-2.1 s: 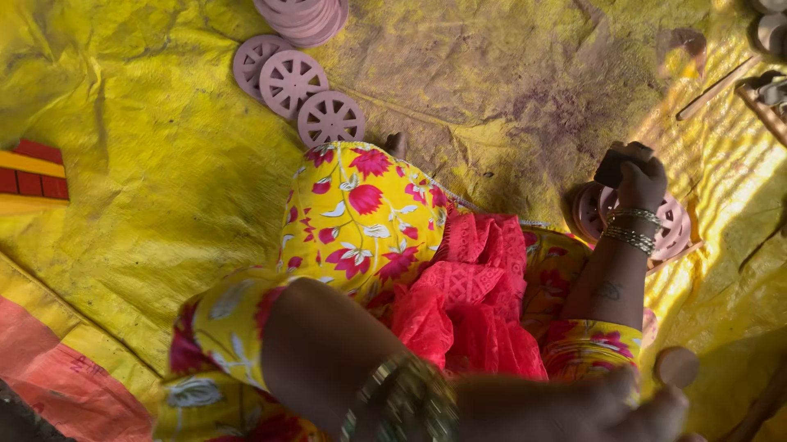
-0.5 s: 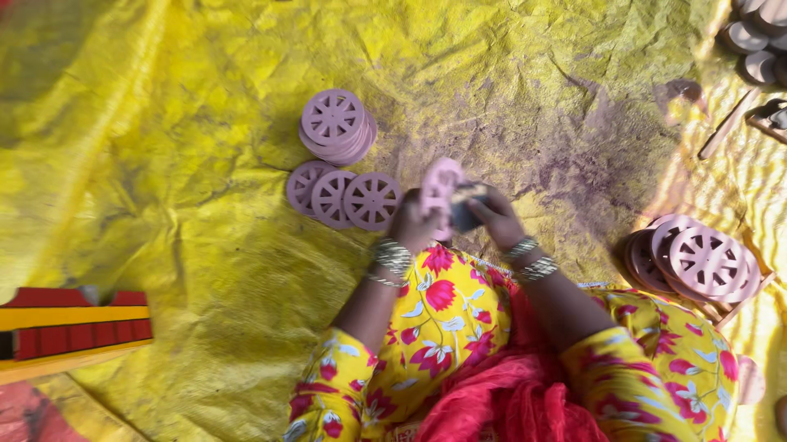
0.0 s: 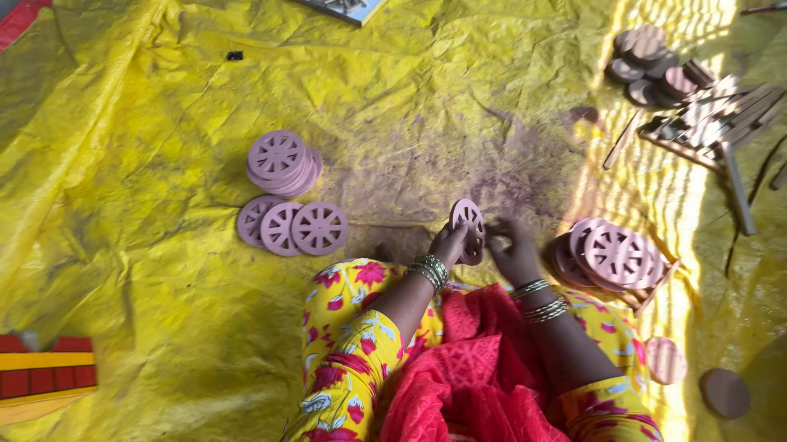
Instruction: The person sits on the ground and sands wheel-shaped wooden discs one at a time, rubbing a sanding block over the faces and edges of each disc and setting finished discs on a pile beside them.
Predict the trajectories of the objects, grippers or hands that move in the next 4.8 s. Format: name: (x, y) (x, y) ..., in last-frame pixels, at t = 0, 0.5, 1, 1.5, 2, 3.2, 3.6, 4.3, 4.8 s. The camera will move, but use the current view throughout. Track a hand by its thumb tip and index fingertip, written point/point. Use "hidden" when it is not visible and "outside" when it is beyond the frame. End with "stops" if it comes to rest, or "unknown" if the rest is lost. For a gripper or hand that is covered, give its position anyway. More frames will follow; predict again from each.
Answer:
pink spoked wooden wheel: (466, 230) (469, 216) (489, 246) (502, 236) (471, 256) (472, 234) (480, 236) (471, 237) (468, 212)
dark sanding block: (494, 236) (500, 233) (506, 230) (492, 236) (479, 242) (481, 229) hidden hidden hidden
left hand: (470, 212)/(479, 213) (450, 217)/(465, 211) (487, 264)/(494, 252) (478, 257)/(498, 233) (471, 283)/(478, 274) (483, 273)/(470, 220) (477, 266)/(482, 217) (464, 225)/(485, 226) (448, 217)/(454, 202)
right hand: (477, 237)/(482, 223) (452, 244)/(456, 214) (517, 201)/(510, 195) (501, 212)/(488, 215) (465, 241)/(469, 231) (470, 227)/(470, 216) (486, 216)/(481, 209) (468, 235)/(480, 203) (452, 238)/(467, 207)

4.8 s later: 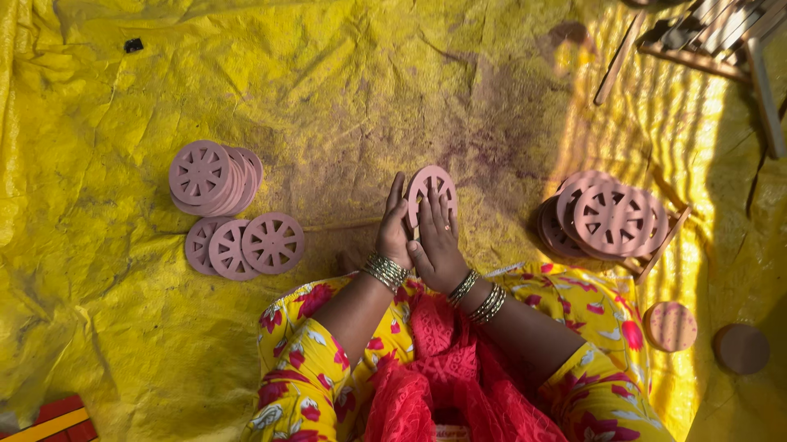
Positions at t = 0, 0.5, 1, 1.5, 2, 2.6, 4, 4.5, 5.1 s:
pink spoked wooden wheel: (432, 200) (444, 221) (442, 210) (443, 217) (438, 215) (433, 214) (431, 191) (439, 204) (430, 217)
dark sanding block: hidden (444, 227) (460, 205) (477, 181) (464, 203) (458, 208) (485, 177) (468, 196) (443, 211)
left hand: (411, 207)/(419, 182) (431, 213)/(444, 192) (439, 205)/(438, 182) (431, 201)/(438, 186) (425, 198)/(434, 190) (421, 197)/(429, 193) (388, 187)/(409, 177) (411, 189)/(420, 185) (406, 194)/(443, 196)
right hand: (419, 231)/(432, 189) (445, 184)/(468, 151) (433, 221)/(434, 188) (465, 191)/(475, 192) (461, 202)/(458, 182) (455, 203)/(454, 193) (485, 168)/(486, 156) (448, 203)/(448, 186) (447, 212)/(445, 197)

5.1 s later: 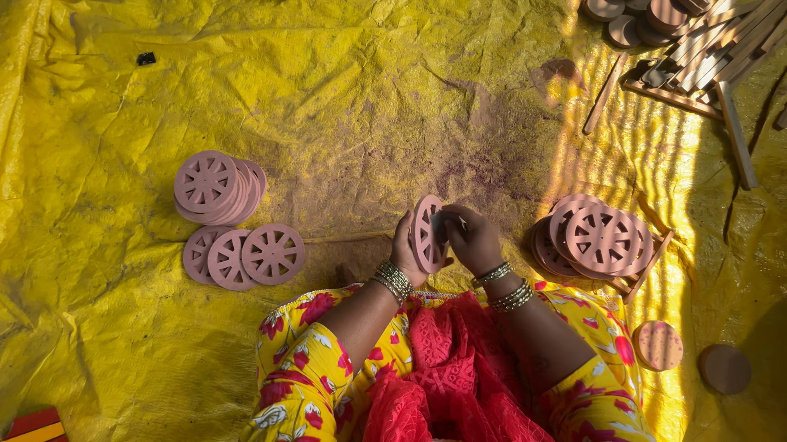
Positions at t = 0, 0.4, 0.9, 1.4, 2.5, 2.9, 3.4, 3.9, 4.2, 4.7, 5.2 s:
pink spoked wooden wheel: (428, 233) (414, 223) (410, 223) (412, 223) (445, 233) (439, 240) (455, 244) (426, 212) (428, 209) (434, 219) (442, 219)
dark sanding block: (441, 227) (417, 255) (422, 249) (425, 240) (464, 222) (463, 221) (462, 221) (438, 248) (479, 207) (466, 217) (462, 221)
left hand: (406, 210)/(441, 214) (400, 204)/(426, 201) (399, 207)/(420, 202) (404, 207)/(432, 205) (435, 259)/(457, 211) (445, 244)/(449, 231) (441, 255)/(457, 233) (415, 226)/(411, 204) (417, 222)/(412, 201) (427, 231)/(431, 208) (442, 239)/(447, 203)
right hand: (446, 228)/(443, 214) (429, 242)/(421, 227) (433, 239)/(425, 226) (437, 234)/(429, 222) (446, 224)/(442, 208) (434, 246)/(428, 215) (471, 200)/(448, 207) (446, 216)/(428, 211) (461, 205)/(466, 192) (456, 209)/(457, 201) (455, 213)/(460, 202)

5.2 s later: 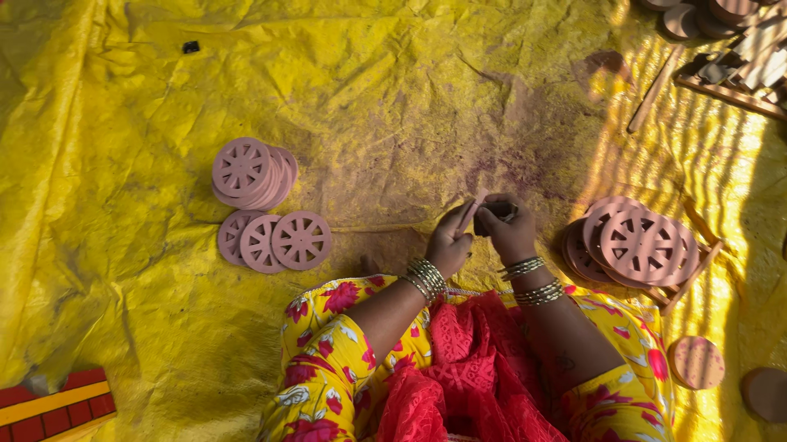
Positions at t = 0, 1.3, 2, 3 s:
pink spoked wooden wheel: (470, 215) (471, 222) (470, 234) (442, 206)
dark sanding block: (489, 219) (489, 226) (498, 212) (457, 241)
left hand: (468, 236)/(475, 199) (472, 216)/(472, 219) (471, 206)/(471, 222) (416, 195)/(449, 190)
right hand: (483, 209)/(489, 199) (477, 219)/(485, 212) (486, 206)/(492, 203) (457, 241)/(448, 219)

